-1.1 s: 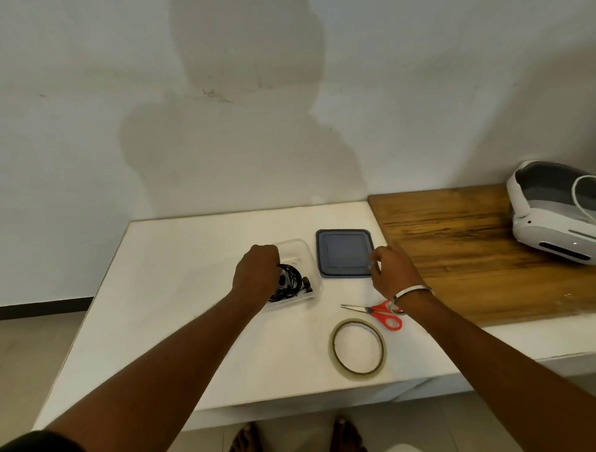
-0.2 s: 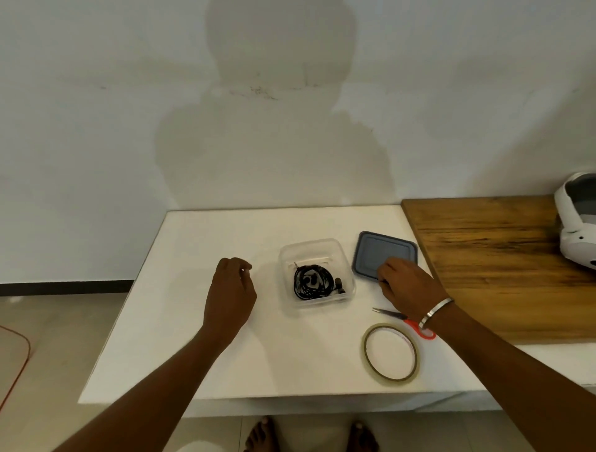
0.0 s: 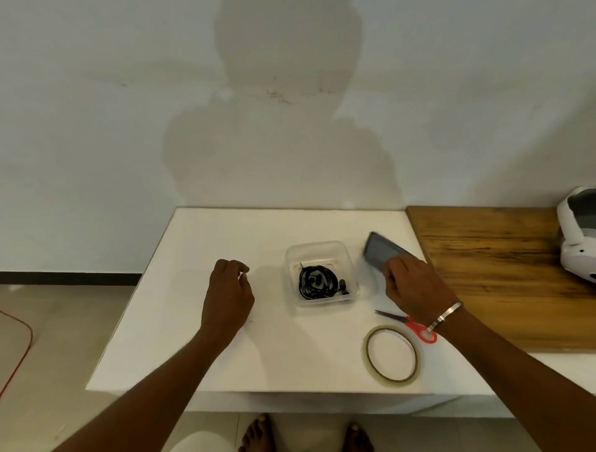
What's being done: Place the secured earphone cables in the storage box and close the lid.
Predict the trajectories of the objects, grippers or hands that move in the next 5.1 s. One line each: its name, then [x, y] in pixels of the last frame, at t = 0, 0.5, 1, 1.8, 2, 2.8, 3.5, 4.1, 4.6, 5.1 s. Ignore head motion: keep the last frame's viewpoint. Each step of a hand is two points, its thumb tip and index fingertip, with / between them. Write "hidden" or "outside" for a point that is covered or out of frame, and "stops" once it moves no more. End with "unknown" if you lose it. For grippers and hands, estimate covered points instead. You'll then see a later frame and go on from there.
gray square lid: [387, 255] [393, 237] [323, 265] [319, 270] [321, 270] [315, 272] [330, 262] [389, 230] [398, 228] [398, 228]
clear plastic storage box: [321, 275] [321, 275] [321, 275] [321, 275] [321, 275] [318, 281] [332, 271] [389, 239] [398, 237] [398, 237]
left hand: [240, 277]/[246, 271] [242, 280]/[251, 273] [260, 271]/[263, 257] [283, 275]/[273, 245] [290, 278]/[280, 250] [296, 280]/[283, 262] [302, 264]/[297, 266] [370, 241]/[359, 243] [351, 259]/[348, 240] [282, 281]/[279, 256]
right hand: [392, 281]/[390, 274] [413, 218]/[418, 211] [353, 240]/[352, 238] [349, 252]/[352, 253] [348, 253]/[350, 262] [344, 262]/[351, 264] [361, 259]/[366, 250] [420, 235]/[422, 228] [433, 245]/[439, 235] [417, 340]/[408, 321]

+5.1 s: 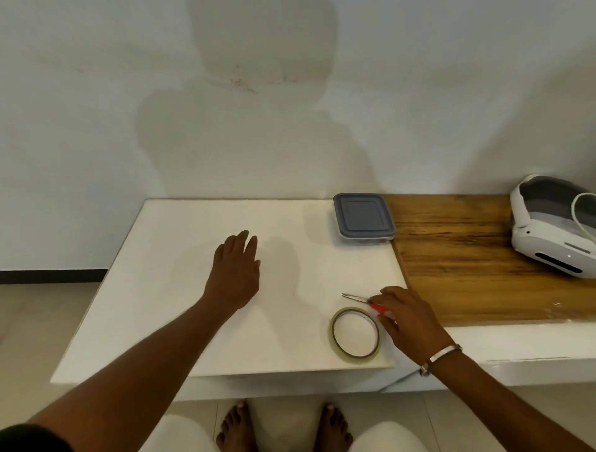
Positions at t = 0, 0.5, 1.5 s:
red-handled scissors: [375, 306] [375, 276] hidden
roll of clear tape: [355, 334] [355, 334] [348, 295]
left hand: [252, 269]/[249, 245] [254, 276]/[249, 248] [289, 285]/[289, 266]
right hand: [381, 320]/[372, 302] [373, 283]/[379, 273] [359, 266]/[360, 261]

